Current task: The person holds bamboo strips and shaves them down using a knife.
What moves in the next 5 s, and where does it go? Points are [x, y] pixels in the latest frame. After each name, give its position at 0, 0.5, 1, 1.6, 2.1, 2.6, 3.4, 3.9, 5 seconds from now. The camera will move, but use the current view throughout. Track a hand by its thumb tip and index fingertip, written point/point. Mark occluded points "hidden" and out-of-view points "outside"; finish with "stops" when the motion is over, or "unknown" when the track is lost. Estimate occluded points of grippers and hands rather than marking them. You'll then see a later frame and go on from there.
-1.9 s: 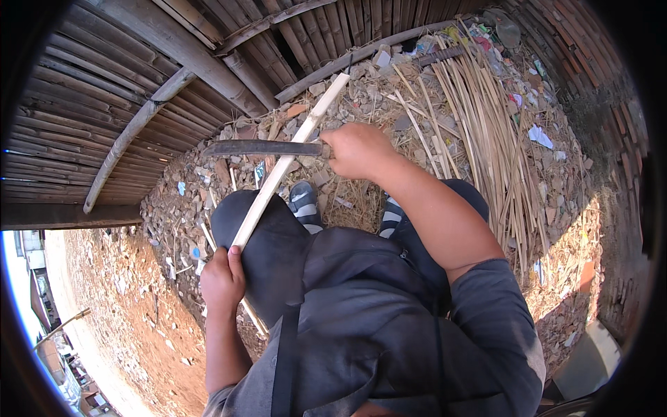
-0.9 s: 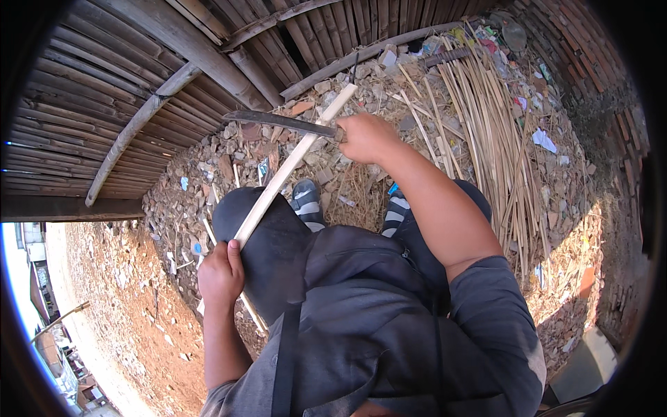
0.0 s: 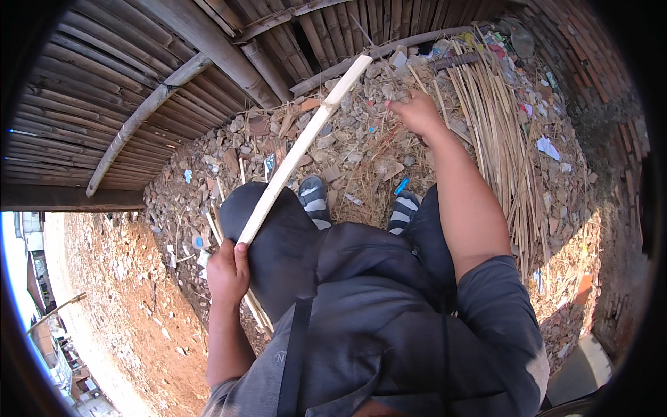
long pale bamboo strip: [297, 151] [282, 161] [278, 157] [285, 161] [291, 150] [292, 151] [289, 155] [286, 161] [282, 164]
long dark knife with wooden handle: [381, 62] [372, 82] [290, 120] [275, 146] [272, 160] [276, 164] [300, 116] [298, 123] [288, 151]
left hand: [244, 242]/[234, 257] [244, 260]/[230, 267] [242, 258]/[234, 267] [245, 255]/[234, 263] [243, 249]/[234, 259] [242, 245]/[231, 256] [240, 244]/[231, 257] [239, 249]/[231, 262] [244, 252]/[234, 265]
right hand: [387, 110]/[397, 96] [363, 106]/[377, 84] [339, 147]/[337, 129] [338, 159]/[335, 144] [341, 157]/[337, 146] [340, 166]/[336, 153] [353, 143]/[350, 129] [355, 142]/[354, 130] [351, 161]/[346, 144]

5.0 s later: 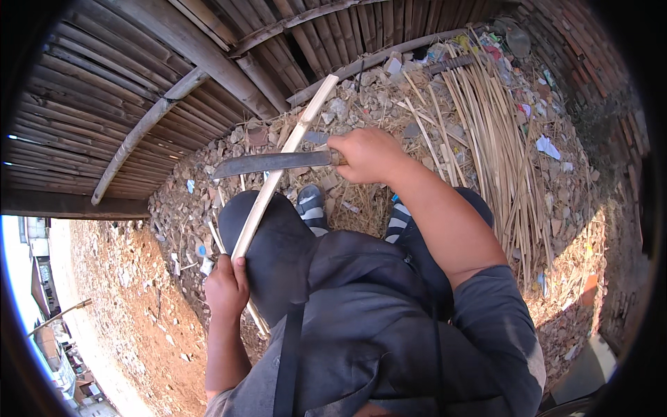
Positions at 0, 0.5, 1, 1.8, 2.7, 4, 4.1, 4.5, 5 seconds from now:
long dark knife with wooden handle: [281, 161] [290, 125] [361, 74] [363, 45] [293, 133] [291, 135] [289, 140] [294, 127] [295, 127]
right hand: [343, 168]/[338, 152] [347, 153]/[345, 137] [379, 117]/[386, 107] [372, 97]/[387, 83] [354, 158]/[347, 142] [347, 158]/[343, 140] stops

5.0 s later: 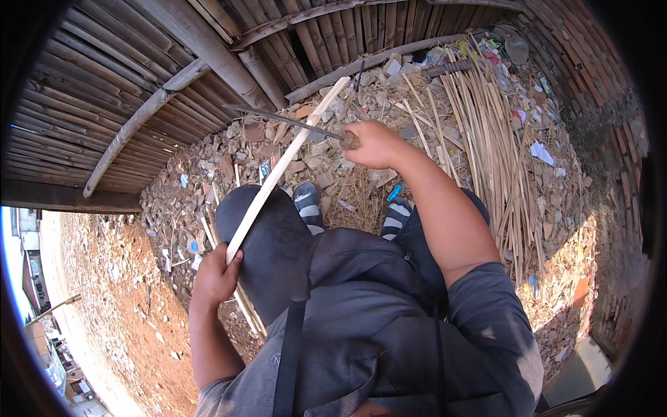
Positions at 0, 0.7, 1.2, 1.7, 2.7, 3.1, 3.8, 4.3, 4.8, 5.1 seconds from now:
long dark knife with wooden handle: [297, 123] [286, 126] [288, 131] [290, 127] [292, 125] [286, 128] [302, 110] [299, 111] [300, 115] [287, 122]
right hand: [348, 156]/[344, 136] [345, 156]/[339, 137] [347, 160]/[341, 140] [343, 155]/[339, 136] [346, 154]/[341, 138] [343, 156]/[341, 137] [350, 144]/[347, 128] [352, 142]/[348, 124] [351, 146]/[347, 126] [346, 154]/[340, 136]

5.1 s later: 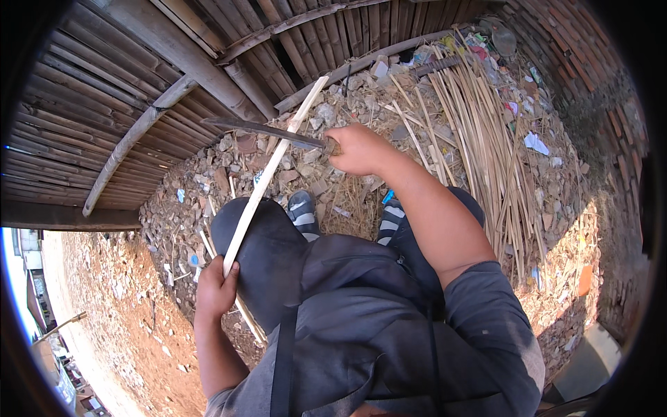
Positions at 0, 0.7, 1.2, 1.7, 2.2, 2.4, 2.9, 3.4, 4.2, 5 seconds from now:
long dark knife with wooden handle: [276, 132] [297, 114] [288, 121] [294, 103] [303, 97] [262, 158] [267, 161] [291, 121] [266, 170] [302, 107]
right hand: [336, 161]/[330, 143] [345, 150]/[341, 136] [340, 154]/[335, 137] [339, 148]/[337, 134] [346, 141]/[344, 130] [331, 167]/[328, 154] [336, 167]/[331, 152] [348, 149]/[344, 134] [338, 167]/[330, 157] [347, 144]/[345, 126]

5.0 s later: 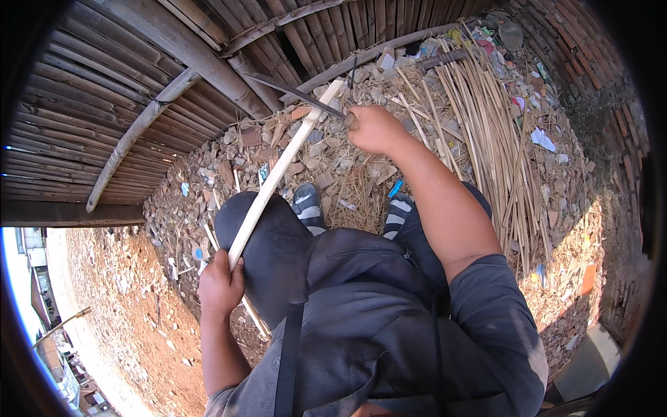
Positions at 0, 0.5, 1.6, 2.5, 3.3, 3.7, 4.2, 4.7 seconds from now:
long pale bamboo strip: [276, 174] [273, 167] [264, 165] [256, 158] [264, 162] [261, 159] stops
long dark knife with wooden handle: [305, 98] [298, 92] [296, 104] [278, 121] [303, 96] [279, 134] [284, 111] [280, 118]
right hand: [351, 136]/[349, 117] [346, 136]/[344, 119] [342, 141]/[339, 122] [333, 151]/[329, 134] [351, 135]/[349, 120] [342, 151]/[335, 133] [340, 143]/[336, 125] [342, 146]/[337, 124]

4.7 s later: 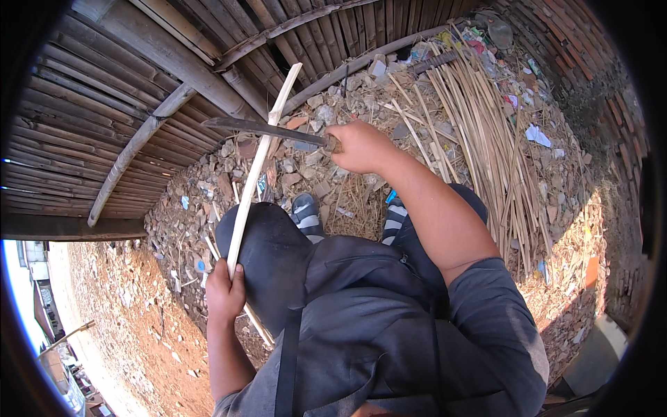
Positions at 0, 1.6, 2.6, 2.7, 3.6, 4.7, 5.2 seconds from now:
long pale bamboo strip: [255, 169] [254, 168] [255, 169] [253, 170] [268, 174] stops
long dark knife with wooden handle: [275, 130] [271, 127] [279, 119] [261, 153] [295, 103] [295, 110] [291, 114]
right hand: [337, 155]/[331, 134] [330, 159]/[323, 145] [331, 155]/[326, 134] [324, 172]/[314, 153] [344, 139]/[341, 122] [344, 143]/[340, 130] [339, 146]/[336, 133]

